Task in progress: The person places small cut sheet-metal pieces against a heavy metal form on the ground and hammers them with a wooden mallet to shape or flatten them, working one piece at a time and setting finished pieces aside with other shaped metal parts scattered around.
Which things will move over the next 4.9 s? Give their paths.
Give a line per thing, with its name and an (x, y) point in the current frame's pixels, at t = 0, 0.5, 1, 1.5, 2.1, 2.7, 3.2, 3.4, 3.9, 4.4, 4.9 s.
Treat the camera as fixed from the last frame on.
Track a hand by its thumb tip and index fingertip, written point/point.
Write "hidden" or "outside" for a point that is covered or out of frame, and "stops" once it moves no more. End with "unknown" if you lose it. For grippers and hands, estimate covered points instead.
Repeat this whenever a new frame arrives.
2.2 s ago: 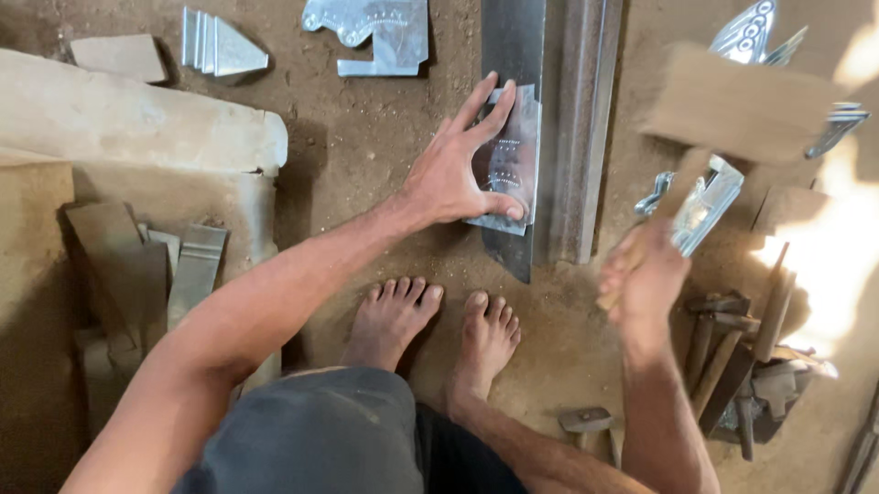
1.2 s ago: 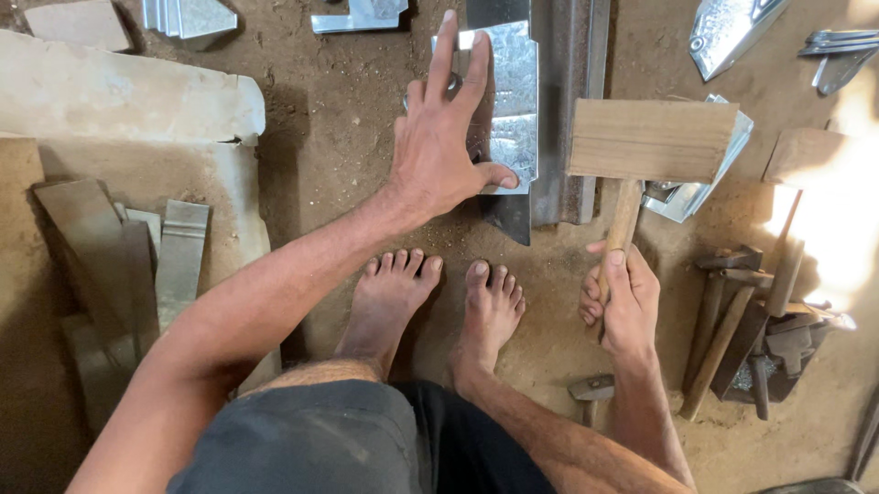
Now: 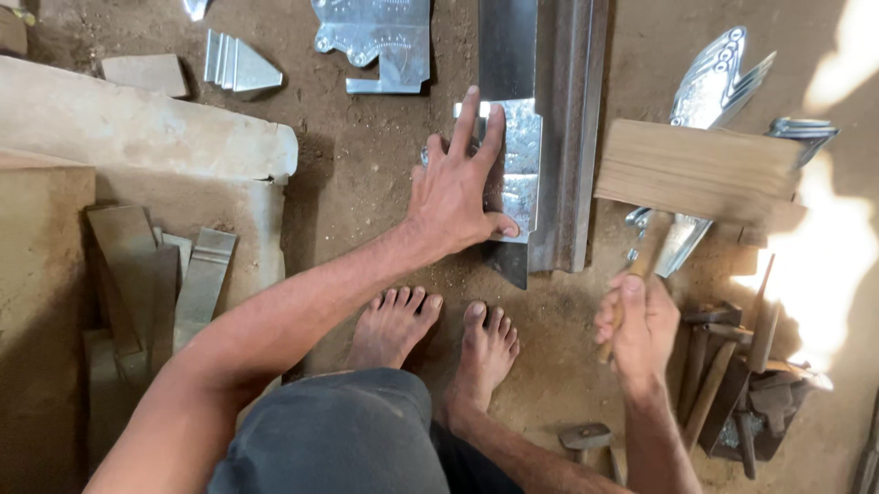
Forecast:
wooden mallet: (691, 182) (785, 160) (771, 282) (757, 395) (711, 179) (610, 215) (805, 324) (613, 161) (622, 150) (664, 317) (627, 199)
left hand: (508, 242)/(495, 107) (515, 243)/(498, 110) (516, 241)/(503, 106) (513, 239)/(504, 102) (523, 241)/(507, 101) (530, 239)/(523, 108) stops
right hand: (632, 279)/(616, 288) (708, 306)/(685, 308) (808, 358)/(806, 359) (835, 408)/(815, 389) (634, 281)/(620, 291) (686, 326)/(657, 328) (734, 328)/(688, 330) (683, 277)/(643, 291) (681, 269)/(649, 276) (712, 305)/(666, 301) (675, 289)/(644, 303)

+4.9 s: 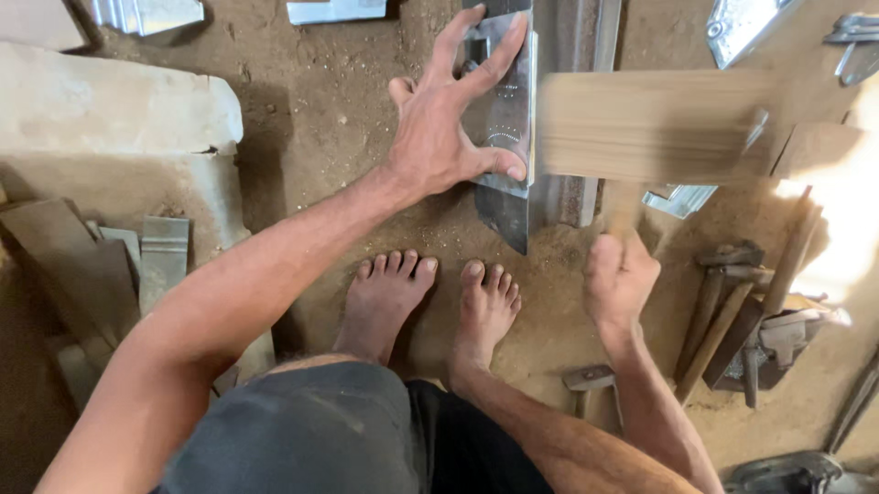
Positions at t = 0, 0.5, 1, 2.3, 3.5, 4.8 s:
wooden mallet: (648, 137) (760, 287) (627, 294) (627, 294) (627, 294) (729, 301)
embossed sheet-metal plate: (497, 103) (498, 106) (562, 224) (709, 157) stops
embossed sheet-metal plate: (338, 10) (338, 10) (338, 10) outside (480, 120) (481, 121)
left hand: (528, 190)/(517, 30) (520, 198)/(517, 48) (485, 228)/(498, 207) outside (422, 112)/(414, 85) (498, 184)/(517, 70)
right hand: (695, 236)/(659, 251) (643, 325)/(635, 335) (570, 281)/(615, 252) (625, 248)/(641, 241) (526, 152)/(533, 145) (627, 332)/(619, 328)

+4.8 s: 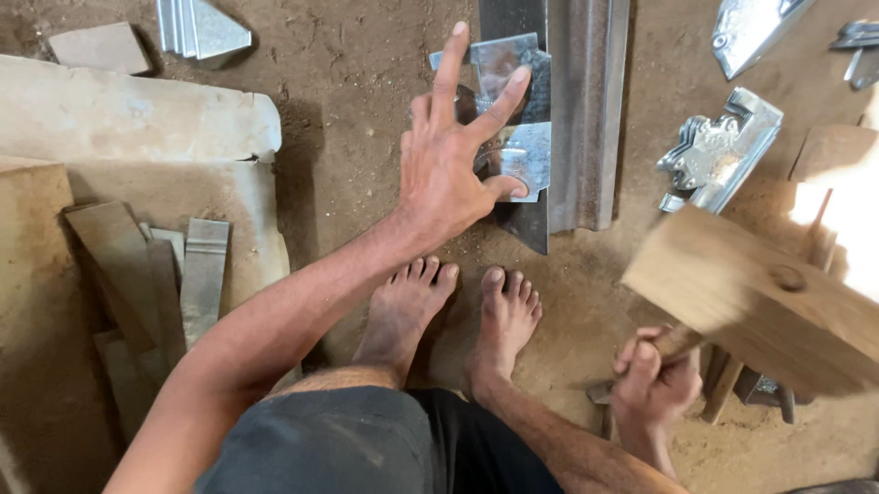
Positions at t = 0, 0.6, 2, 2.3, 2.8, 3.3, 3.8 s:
wooden mallet: (755, 305) (793, 204) (718, 72) (695, 83) (872, 33) (873, 391) (848, 49)
left hand: (515, 192)/(531, 81) (512, 195)/(523, 81) (516, 201)/(506, 54) (523, 199)/(513, 44) stops
right hand: (651, 340)/(643, 337) (692, 299)/(684, 306) (661, 227)/(627, 238) (665, 234)/(640, 244) (729, 263)/(711, 239) (778, 328)/(753, 277) (726, 199)/(672, 235)

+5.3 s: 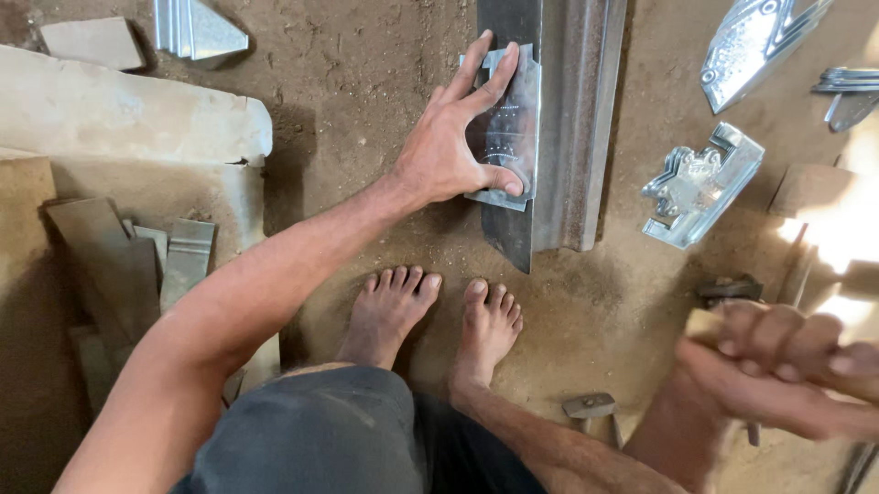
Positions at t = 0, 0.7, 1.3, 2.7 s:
wooden mallet: (824, 373) (758, 226) (738, 144) (761, 257)
right hand: (793, 362)/(752, 344) (792, 238)/(694, 246) (666, 260)/(628, 276) (748, 309)/(674, 309)

